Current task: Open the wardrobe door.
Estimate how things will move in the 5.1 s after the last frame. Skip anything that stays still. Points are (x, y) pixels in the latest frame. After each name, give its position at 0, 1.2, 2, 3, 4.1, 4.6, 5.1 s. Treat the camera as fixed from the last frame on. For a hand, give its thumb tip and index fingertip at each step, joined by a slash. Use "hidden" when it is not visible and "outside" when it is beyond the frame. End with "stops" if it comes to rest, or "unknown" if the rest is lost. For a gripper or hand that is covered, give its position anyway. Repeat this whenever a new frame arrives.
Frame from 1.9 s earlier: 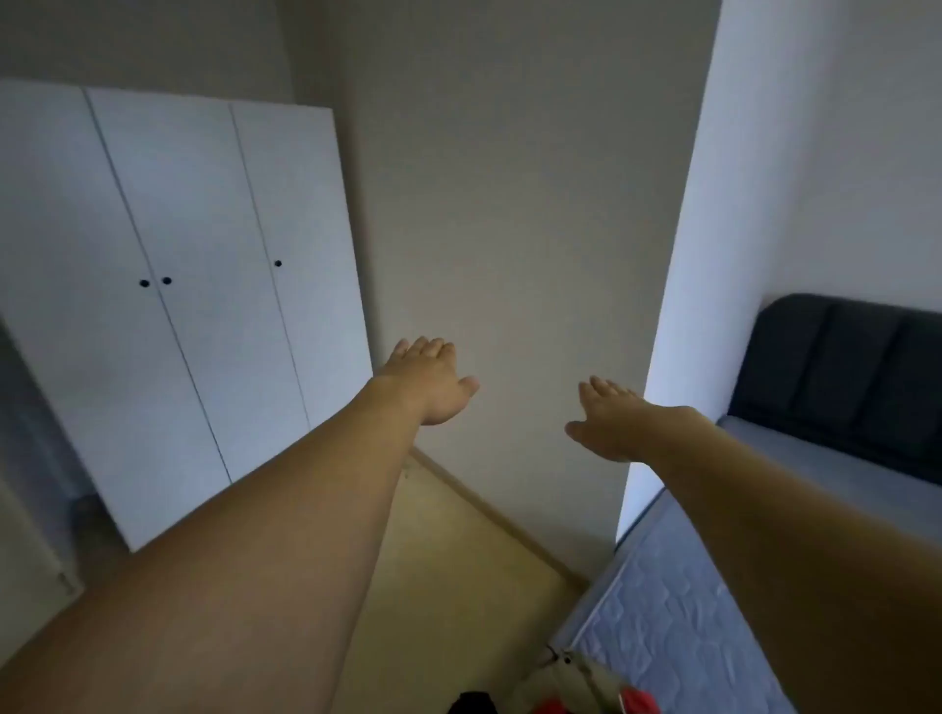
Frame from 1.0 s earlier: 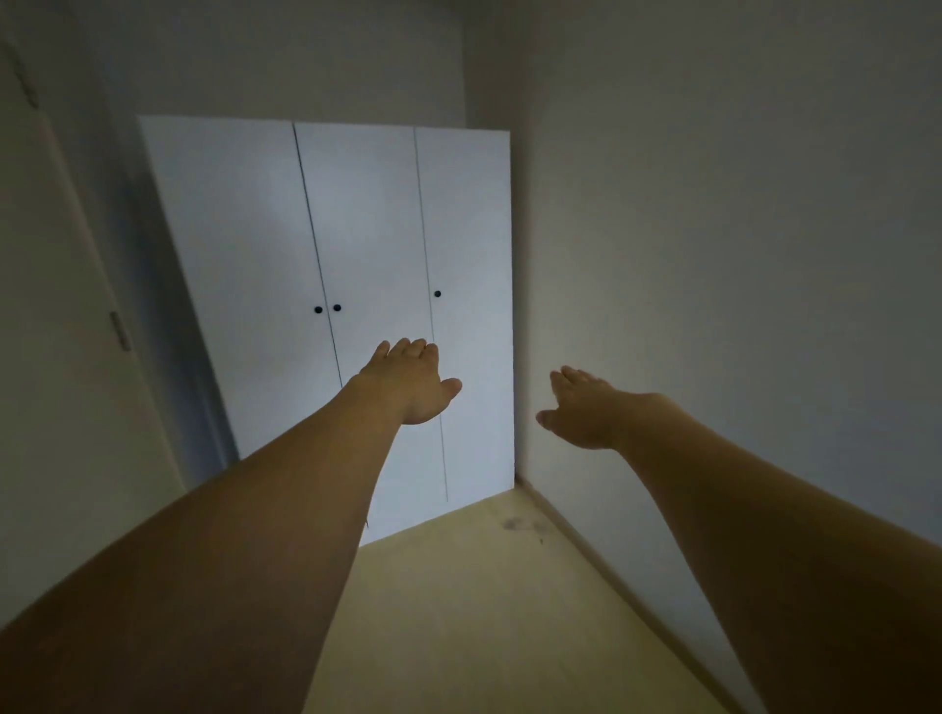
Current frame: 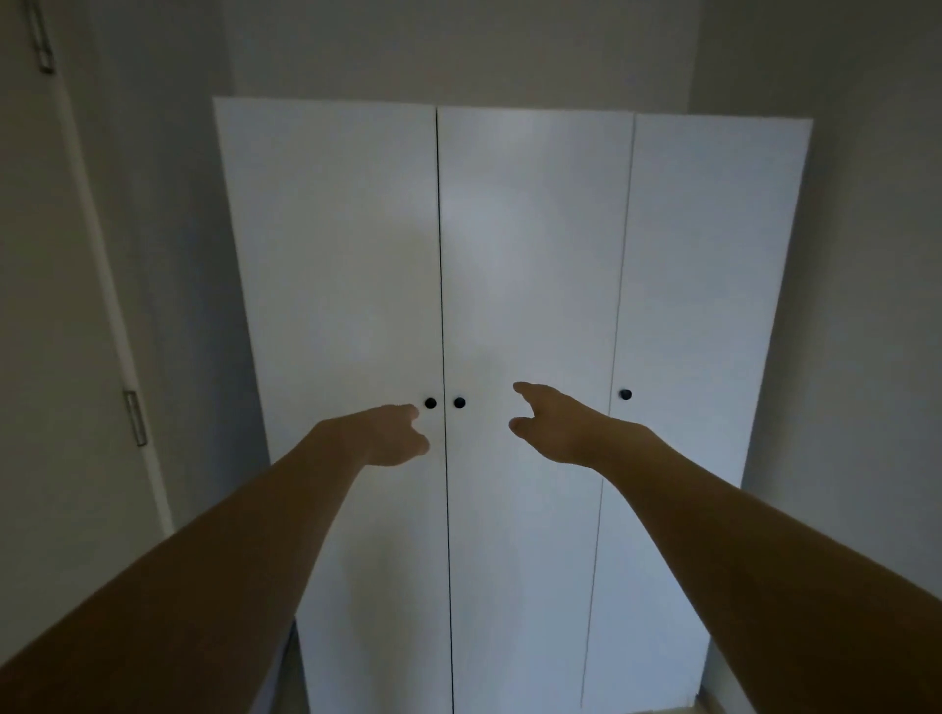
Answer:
white wardrobe door: (350, 390) (342, 420) (215, 428) (219, 361) hidden hidden hidden
white wardrobe door: (530, 397) (530, 397) (530, 397) (562, 350) (617, 391) (672, 385) (669, 385)
left hand: (423, 440)/(413, 404) (417, 439)/(394, 447) (131, 515)/(143, 514) (443, 382)/(435, 379) (630, 453)/(601, 425) (749, 457)/(682, 394) (748, 449)/(701, 395)
right hand: (513, 414)/(518, 377) (393, 354)/(409, 366) (75, 399)/(120, 329) (434, 324)/(432, 310) (629, 369)/(620, 351) (778, 374)/(749, 351) (813, 402)/(802, 358)

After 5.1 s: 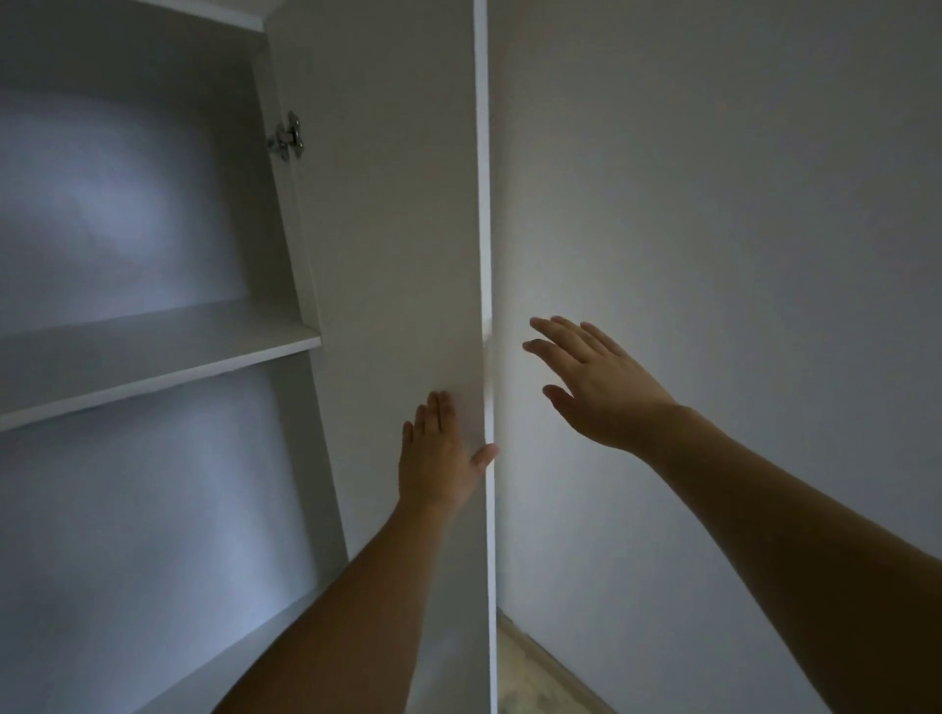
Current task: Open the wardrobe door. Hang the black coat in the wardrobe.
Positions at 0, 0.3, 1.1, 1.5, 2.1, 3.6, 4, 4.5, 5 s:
white wardrobe door: (405, 383) (408, 404) (414, 425) stops
left hand: (495, 438)/(439, 388) (534, 465)/(489, 399) outside unknown
right hand: (543, 381)/(525, 336) (625, 448)/(625, 372) unknown

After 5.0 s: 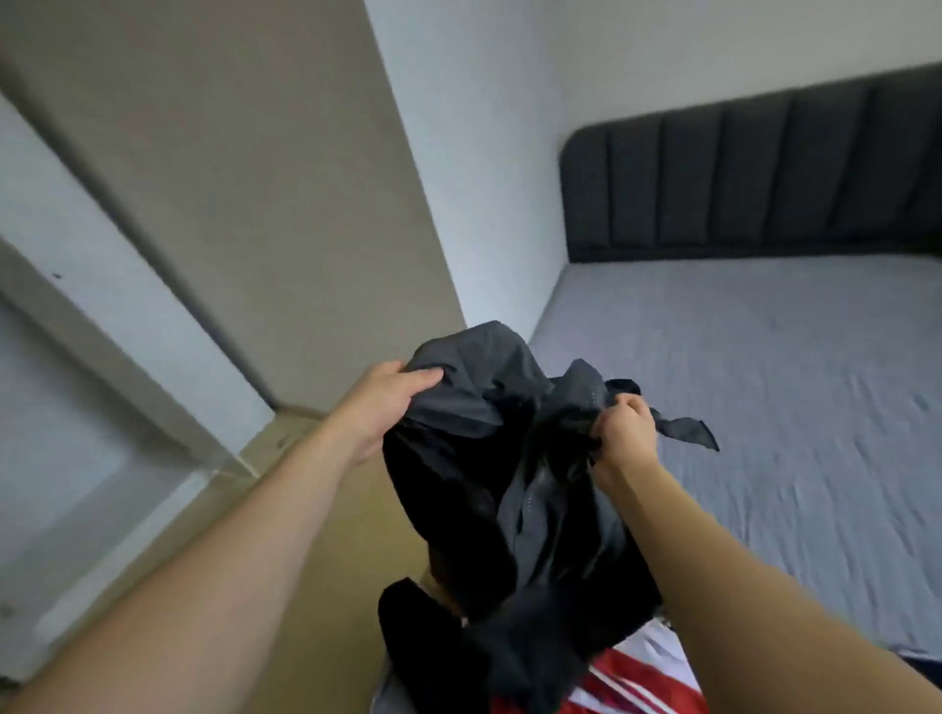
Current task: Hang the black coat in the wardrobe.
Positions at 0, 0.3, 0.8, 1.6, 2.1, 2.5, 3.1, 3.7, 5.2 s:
black coat: (515, 501) (378, 440) (161, 491) (20, 413) outside outside outside outside outside
left hand: (444, 372)/(452, 375) (52, 264)/(72, 245) outside outside outside outside outside outside outside
right hand: (604, 433)/(614, 410) (279, 260)/(332, 284) (96, 312)/(77, 301) outside outside outside outside outside outside

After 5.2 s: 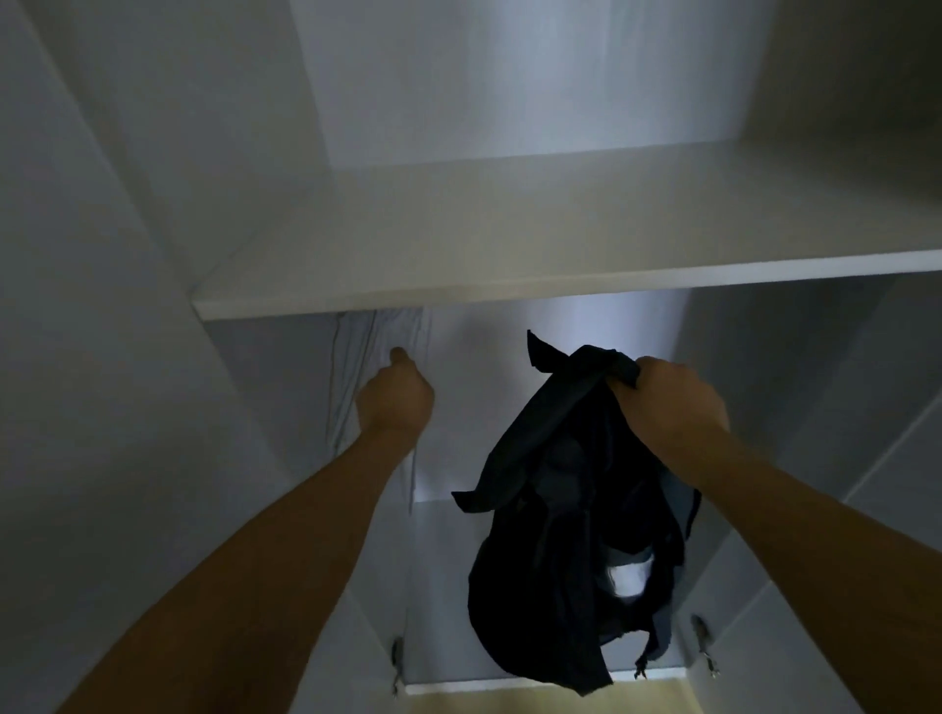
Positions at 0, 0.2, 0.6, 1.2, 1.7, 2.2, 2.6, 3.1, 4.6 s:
black coat: (574, 515) (616, 553) (709, 624) (861, 643) outside outside outside (922, 707) outside
white wire hanger: (411, 420) (460, 497) (640, 635) outside (915, 499) outside outside outside outside
left hand: (399, 378)/(393, 362) (443, 418)/(453, 436) (660, 523)/(633, 546) (926, 517)/(874, 537) (842, 448)/(787, 463) (725, 574)/(760, 612) (683, 529)/(676, 565) (711, 319)/(731, 352) outside
right hand: (615, 367)/(639, 401) (660, 377)/(675, 403) (740, 400)/(739, 412) (867, 361)/(834, 375) outside outside outside outside (922, 393)/outside

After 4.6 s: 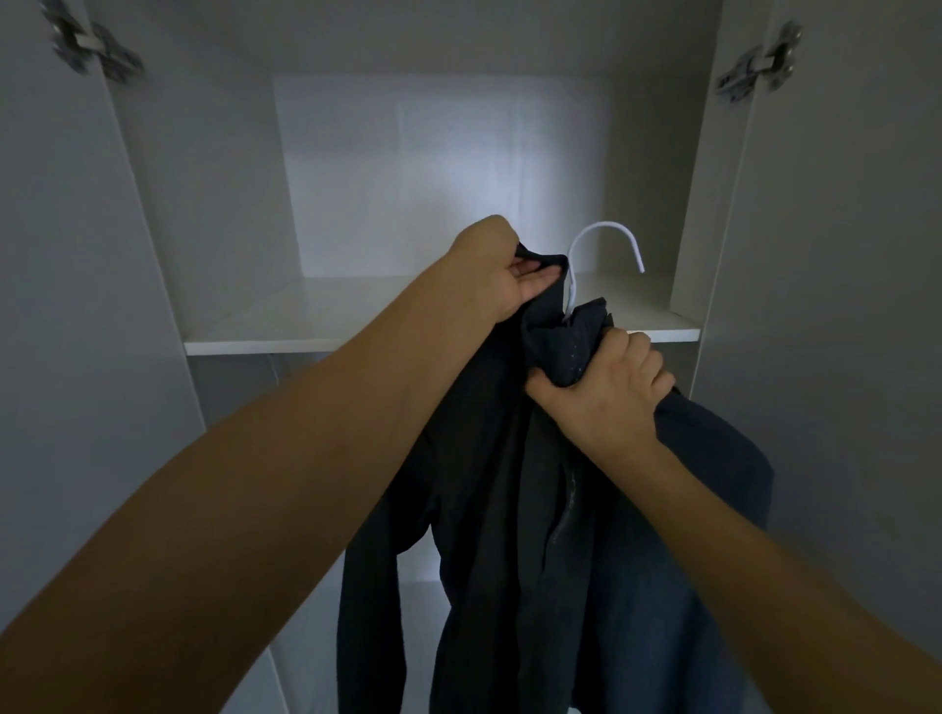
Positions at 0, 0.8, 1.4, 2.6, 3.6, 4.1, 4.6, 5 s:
black coat: (552, 515) (539, 504) (526, 533) (563, 617) (565, 644) (605, 646) (622, 664) (614, 645)
white wire hanger: (574, 383) (585, 370) (653, 414) (623, 544) (600, 530) (609, 547) (630, 551) (606, 554)
left hand: (528, 249)/(537, 253) (507, 535)/(496, 522) (454, 407)/(479, 370) (479, 427)/(501, 418) (530, 497)/(529, 469) (549, 471)/(548, 469) (547, 480)/(553, 474) (563, 472)/(538, 430)
right hand: (529, 370)/(596, 350) (585, 312)/(597, 328) (653, 416)/(633, 348) (557, 585)/(575, 543) (618, 494)/(604, 500) (572, 551)/(578, 492) (603, 546)/(595, 501) (597, 531)/(612, 532)

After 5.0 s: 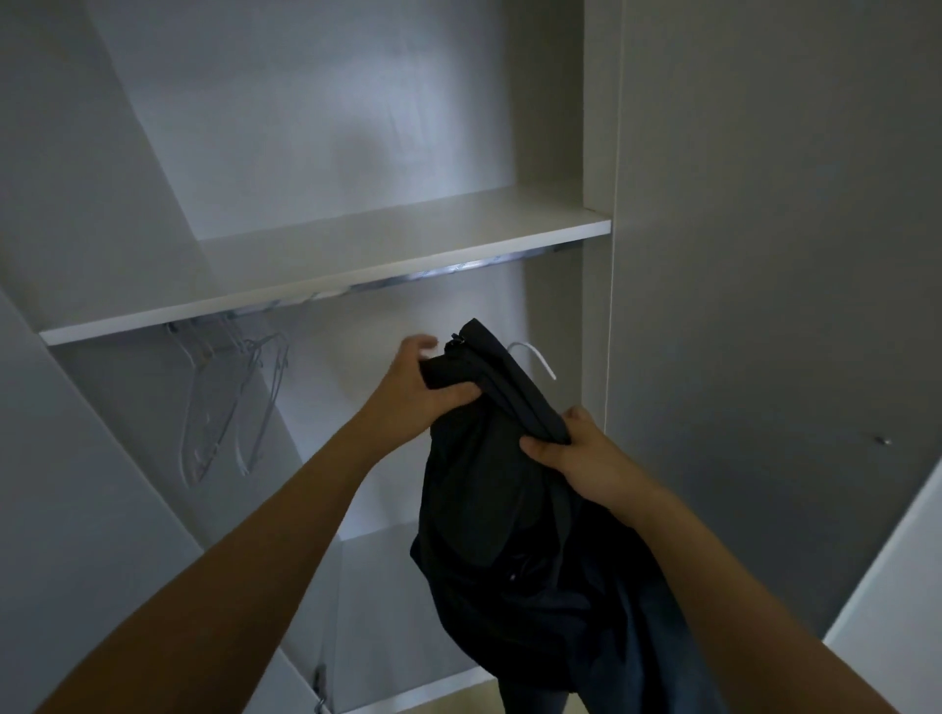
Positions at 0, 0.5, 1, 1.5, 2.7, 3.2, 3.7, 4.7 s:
black coat: (545, 537) (564, 548) (570, 554) (551, 566) (599, 577) (581, 567) (575, 581) (581, 564)
white wire hanger: (530, 456) (545, 466) (548, 464) (541, 469) (588, 476) (580, 468) (588, 478) (558, 437)
left hand: (477, 387)/(450, 351) (457, 370)/(481, 358) (469, 388)/(470, 392) (477, 362)/(465, 386) (533, 385)/(530, 404) (515, 361)/(506, 396) (530, 395)/(530, 388) (483, 391)/(466, 368)
right hand: (519, 437)/(535, 435) (540, 439)/(548, 443) (542, 434)/(543, 445) (552, 419)/(537, 435) (558, 447)/(554, 439) (552, 453)/(564, 459) (578, 439)/(567, 442) (562, 407)/(559, 432)

